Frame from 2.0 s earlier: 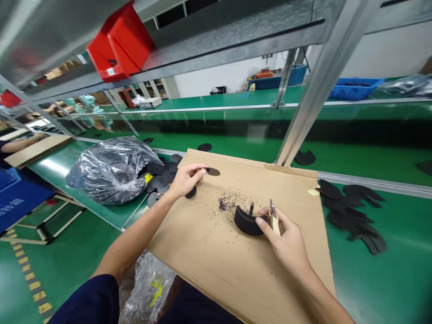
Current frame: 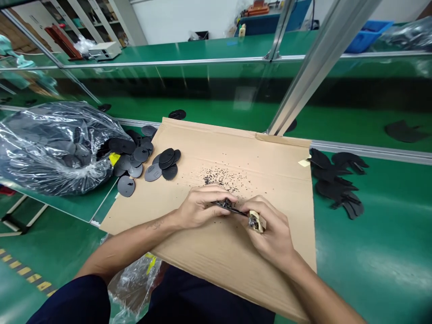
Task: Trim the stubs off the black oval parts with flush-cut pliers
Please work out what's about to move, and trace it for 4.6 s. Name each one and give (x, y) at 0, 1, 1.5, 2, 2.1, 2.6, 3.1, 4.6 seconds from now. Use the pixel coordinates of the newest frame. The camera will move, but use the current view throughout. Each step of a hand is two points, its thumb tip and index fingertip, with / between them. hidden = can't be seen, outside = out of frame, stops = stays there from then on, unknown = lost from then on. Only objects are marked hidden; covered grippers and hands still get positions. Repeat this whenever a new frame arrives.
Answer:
flush-cut pliers with cream handles: (255, 221) (262, 220) (244, 212) (240, 218) (239, 218) (247, 203) (241, 205) (239, 204)
curved black layered part with stem: (231, 209) (232, 206) (208, 207) (207, 213) (206, 213) (222, 209) (214, 186) (218, 194)
black oval plate: (229, 207) (230, 202) (213, 199) (213, 206) (212, 207) (222, 208) (215, 185) (219, 192)
left hand: (232, 212)/(241, 201) (229, 205)/(231, 192) (215, 198)/(223, 190) (214, 205)/(223, 194) (214, 206)/(224, 195) (225, 203)/(233, 187) (217, 183)/(218, 173) (220, 189)/(220, 183)
right hand: (240, 213)/(237, 211) (241, 212)/(243, 212) (236, 208)/(233, 202) (232, 214)/(228, 207) (232, 216)/(227, 211) (250, 199)/(248, 197) (238, 202)/(243, 198) (243, 201)/(242, 203)

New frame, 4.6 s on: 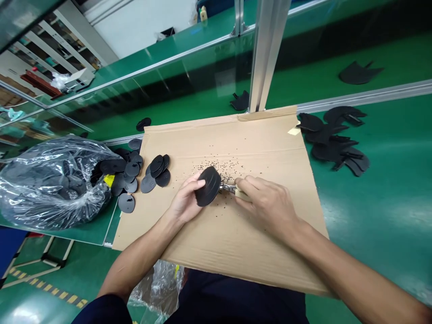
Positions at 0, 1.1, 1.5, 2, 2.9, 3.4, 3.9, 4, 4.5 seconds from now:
flush-cut pliers with cream handles: (236, 191) (249, 196) (240, 205) (248, 194) (261, 177) (248, 186) (252, 184) (253, 184) (247, 191)
curved black layered part with stem: (208, 186) (216, 195) (215, 206) (198, 109) (158, 120) stops
black oval plate: (209, 184) (232, 193) (229, 200) (198, 107) hidden hidden hidden hidden hidden
curved black layered part with stem: (240, 102) (240, 102) (240, 102) (240, 102) (227, 152) (225, 193) (227, 195) (225, 199) (223, 202)
black oval plate: hidden hidden hidden hidden hidden (158, 160) (184, 162) (215, 180) (220, 191)
left hand: (208, 181)/(209, 175) (219, 190)/(226, 192) (227, 199)/(231, 196) (195, 108)/(200, 109) (223, 151)/(217, 148) (165, 160)/(164, 158) (177, 157)/(180, 152) (205, 175)/(208, 168) (220, 186)/(222, 179)
right hand: (238, 187)/(239, 189) (235, 193)/(243, 197) (236, 195)/(238, 200) (244, 189)/(239, 178) (247, 179)/(241, 162) (231, 184)/(235, 187) (234, 185)/(234, 185) (233, 187)/(233, 186) (227, 190)/(234, 194)

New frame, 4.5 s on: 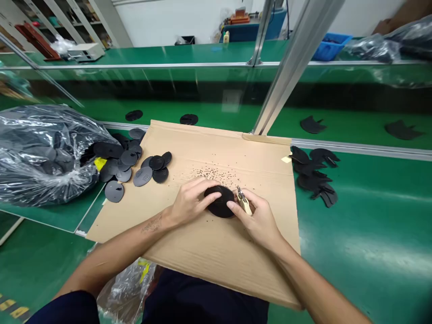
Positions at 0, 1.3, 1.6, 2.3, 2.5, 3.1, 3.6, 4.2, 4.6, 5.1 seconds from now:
flush-cut pliers with cream handles: (244, 202) (239, 214) (245, 212) (227, 226) (241, 217) (234, 206) (231, 211) (236, 201) (236, 198) (230, 202)
curved black layered part with stem: (221, 207) (217, 208) (218, 203) (207, 232) (215, 212) (201, 199) (201, 203) (201, 213) (207, 209) (198, 179)
black oval plate: (219, 197) (215, 206) (217, 203) (207, 229) (214, 211) (204, 195) (207, 199) (207, 213) (212, 209) (199, 177)
left hand: (219, 192)/(222, 186) (221, 208)/(227, 200) (206, 198)/(229, 197) (222, 223)/(221, 223) (213, 209)/(226, 206) (206, 189)/(217, 183) (210, 195)/(221, 187) (212, 209)/(222, 192) (213, 206)/(224, 186) (201, 171)/(200, 169)
right hand: (227, 197)/(230, 202) (230, 206)/(222, 205) (231, 205)/(225, 204) (223, 217)/(216, 217) (225, 210)/(223, 209) (224, 204)/(229, 206) (221, 207)/(218, 201) (241, 197)/(237, 200) (238, 195)/(237, 194) (228, 201)/(231, 184)

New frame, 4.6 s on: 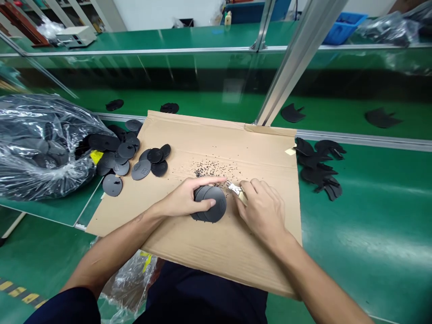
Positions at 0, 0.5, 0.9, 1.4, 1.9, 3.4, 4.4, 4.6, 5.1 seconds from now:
flush-cut pliers with cream handles: (238, 192) (232, 196) (227, 189) (227, 189) (228, 192) (219, 203) (227, 200) (225, 201) (244, 186)
curved black layered part with stem: (209, 203) (199, 173) (202, 171) (205, 177) (205, 177) (224, 184) (202, 111) stops
black oval plate: (213, 203) (199, 171) (203, 170) (207, 176) (207, 176) (225, 186) hidden hidden hidden
curved black layered part with stem: (292, 113) (292, 113) (292, 113) (292, 113) (292, 113) (292, 113) (292, 113) (356, 104) (277, 118)
left hand: (214, 200)/(226, 179) (202, 164)/(201, 162) (201, 168)/(204, 157) (208, 174)/(211, 165) (208, 174)/(210, 165) (218, 181)/(219, 183) (259, 110)/(258, 107) (278, 119)/(274, 110) (238, 127)/(228, 121)
right hand: (240, 189)/(239, 188) (230, 195)/(233, 178) (230, 193)/(227, 179) (231, 191)/(226, 179) (232, 192)/(224, 181) (227, 203)/(219, 195) (228, 207)/(229, 191) (226, 209)/(229, 193) (241, 192)/(244, 173)

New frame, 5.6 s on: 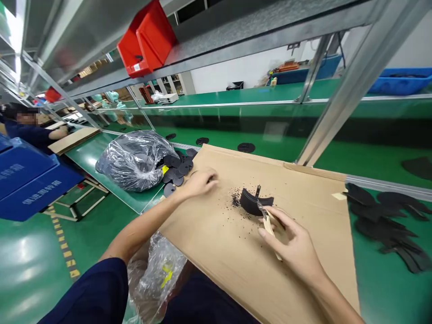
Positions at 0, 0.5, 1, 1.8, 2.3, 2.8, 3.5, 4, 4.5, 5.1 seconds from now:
flush-cut pliers with cream handles: (267, 222) (266, 225) (259, 226) (251, 234) (249, 234) (250, 232) (252, 231) (253, 230) stops
curved black layered part with stem: (255, 203) (255, 203) (255, 203) (243, 204) (243, 202) stops
black oval plate: hidden (199, 165) (240, 184) (242, 208) stops
left hand: (219, 186)/(219, 182) (202, 165)/(204, 165) (235, 186)/(239, 183) (244, 208)/(248, 197) (244, 208)/(248, 201) (245, 214)/(253, 209) stops
right hand: (259, 224)/(258, 205) (258, 227)/(257, 207) (255, 233)/(252, 214) (247, 242)/(244, 219) (247, 243)/(244, 218) (248, 239)/(247, 216) (250, 240)/(247, 214) stops

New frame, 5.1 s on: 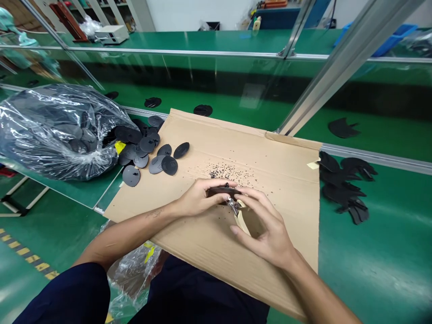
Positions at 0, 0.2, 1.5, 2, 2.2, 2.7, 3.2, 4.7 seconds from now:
flush-cut pliers with cream handles: (238, 212) (238, 212) (228, 220) (234, 217) (236, 214) (239, 205) (239, 204) (244, 197)
curved black layered part with stem: (223, 192) (223, 193) (217, 198) (219, 195) (219, 194) (217, 198) (212, 191) (212, 185)
black oval plate: (221, 190) (222, 191) (215, 197) (217, 194) (218, 192) (216, 197) (212, 190) (212, 184)
left hand: (230, 196)/(238, 185) (229, 196)/(238, 186) (224, 204)/(233, 197) (229, 200)/(239, 189) (228, 195)/(231, 184) (223, 200)/(223, 190) (223, 201)/(222, 192) (219, 176)/(220, 170)
right hand: (232, 223)/(233, 196) (233, 221)/(233, 196) (227, 227)/(225, 205) (231, 225)/(229, 199) (234, 222)/(233, 198) (239, 212)/(235, 191) (240, 211)/(233, 191) (245, 199)/(246, 184)

